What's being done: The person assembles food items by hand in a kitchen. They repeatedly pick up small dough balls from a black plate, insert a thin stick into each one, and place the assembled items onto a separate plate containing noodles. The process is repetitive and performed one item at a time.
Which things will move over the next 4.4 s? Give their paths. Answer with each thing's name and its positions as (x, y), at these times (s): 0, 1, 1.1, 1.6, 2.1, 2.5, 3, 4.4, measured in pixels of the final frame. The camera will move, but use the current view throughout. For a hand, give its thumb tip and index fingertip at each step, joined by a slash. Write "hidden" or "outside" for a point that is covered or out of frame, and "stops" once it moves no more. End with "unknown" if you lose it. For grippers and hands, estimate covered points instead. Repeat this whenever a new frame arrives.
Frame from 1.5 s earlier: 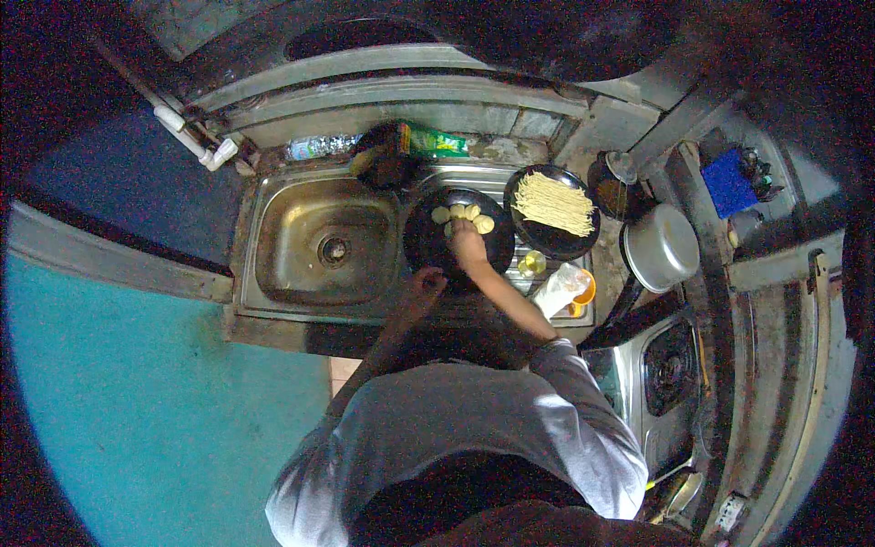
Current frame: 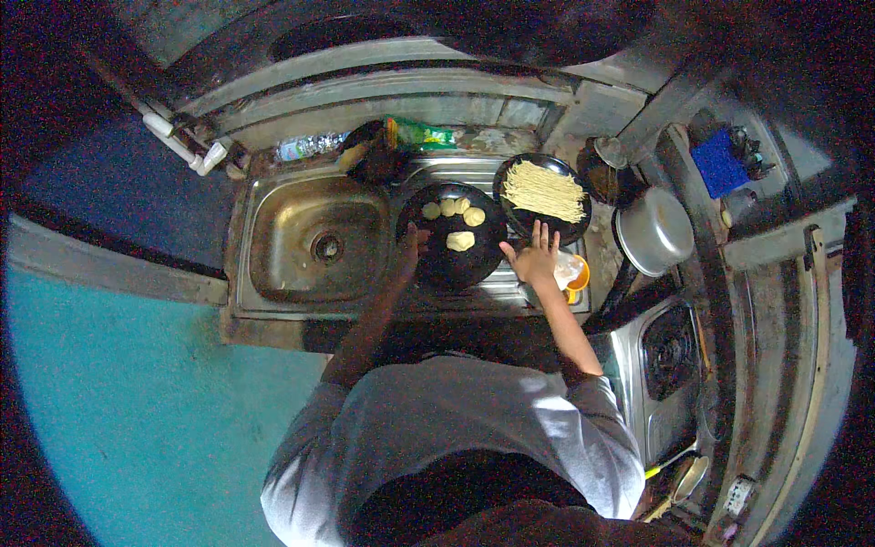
pale dough ball: (461, 241) (456, 241) (456, 241) (459, 241) (469, 242) (455, 240) (438, 257) (482, 245)
left hand: (412, 227)/(428, 233) (394, 228)/(441, 219) (401, 216)/(451, 205) (404, 209)/(414, 215) (427, 219)/(467, 222) (383, 217)/(397, 219) (421, 216)/(433, 227) (458, 255)/(470, 260)
right hand: (503, 246)/(527, 244) (477, 247)/(484, 223) (448, 273)/(452, 246) (510, 254)/(529, 249) (452, 285)/(453, 261) (453, 245)/(465, 225) (437, 258)/(429, 250) (496, 218)/(479, 233)

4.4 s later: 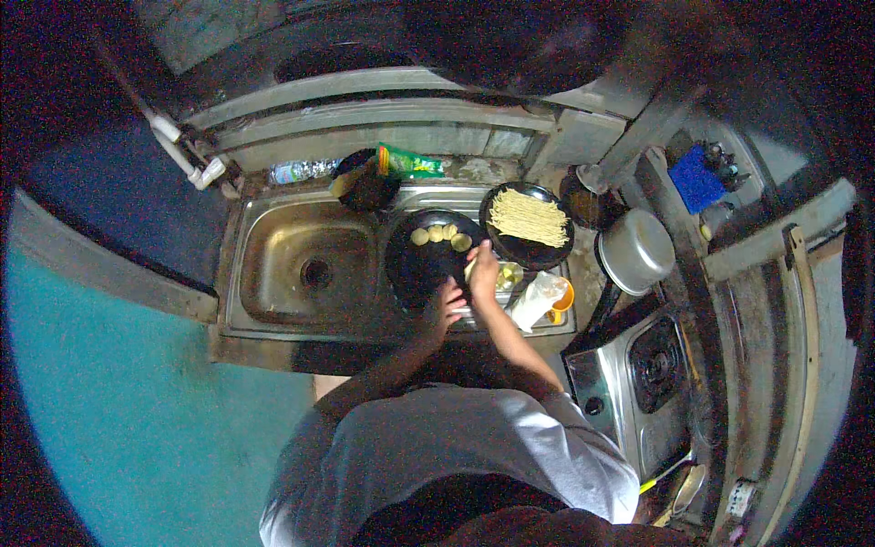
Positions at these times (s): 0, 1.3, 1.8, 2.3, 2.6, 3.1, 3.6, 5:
pale dough ball: (470, 269) (438, 281) (454, 287) (402, 282) (378, 280) hidden hidden (412, 287)
small dough piece: hidden hidden hidden hidden (517, 301) hidden hidden (433, 275)
left hand: (446, 280)/(458, 285) (440, 269)/(421, 245) (469, 289)/(467, 280) (398, 271)/(388, 257) (389, 275)/(383, 267) (378, 284)/(384, 295) (399, 280)/(407, 283) (398, 274)/(408, 280)
right hand: (484, 243)/(467, 258) (450, 298)/(449, 295) (470, 303)/(475, 290) (468, 320)/(469, 312) (505, 300)/(505, 293) (505, 283)/(500, 298) (480, 278)/(474, 276) (422, 293)/(419, 288)

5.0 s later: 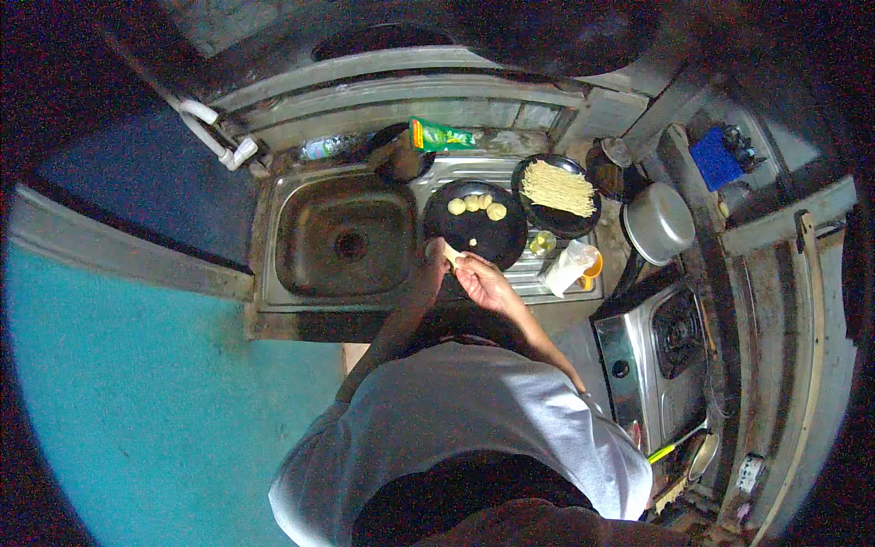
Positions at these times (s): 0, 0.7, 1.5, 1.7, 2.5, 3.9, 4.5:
pale dough ball: (453, 254) (434, 266) (415, 277) (415, 273) (442, 270) (393, 276) (400, 281)
small dough piece: hidden (509, 255) hidden hidden (479, 228) (479, 228) (486, 253)
left hand: (437, 242)/(446, 247) (398, 261)/(408, 252) (411, 264)/(417, 265) (411, 265)/(417, 267) (449, 279)/(455, 280) (383, 262)/(393, 265) (390, 271)/(401, 270)
right hand: (464, 260)/(461, 255) (512, 248)/(508, 244) (530, 244)/(526, 239) (526, 238)/(524, 224) (453, 282)/(455, 272) (484, 238)/(487, 234) (485, 263)/(494, 253)

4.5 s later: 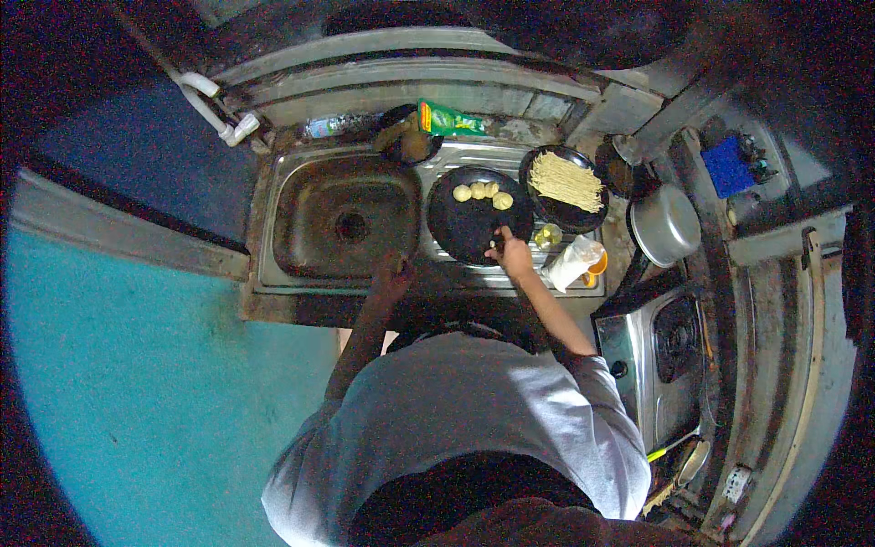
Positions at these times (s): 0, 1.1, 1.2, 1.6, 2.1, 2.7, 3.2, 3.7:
pale dough ball: (401, 267) (420, 269) (416, 272) (426, 263) (444, 248) hidden hidden hidden
left hand: (391, 256)/(402, 255) (409, 256)/(415, 262) (408, 257)/(413, 264) (418, 264)/(419, 257) (450, 267)/(450, 251) (389, 236)/(396, 234) (414, 251)/(419, 256) (417, 255)/(420, 258)
right hand: (489, 253)/(499, 244) (495, 249)/(492, 245) (486, 247)/(483, 240) (490, 251)/(495, 247) (456, 261)/(456, 246) (521, 237)/(519, 238) (496, 243)/(500, 238) (509, 237)/(508, 232)

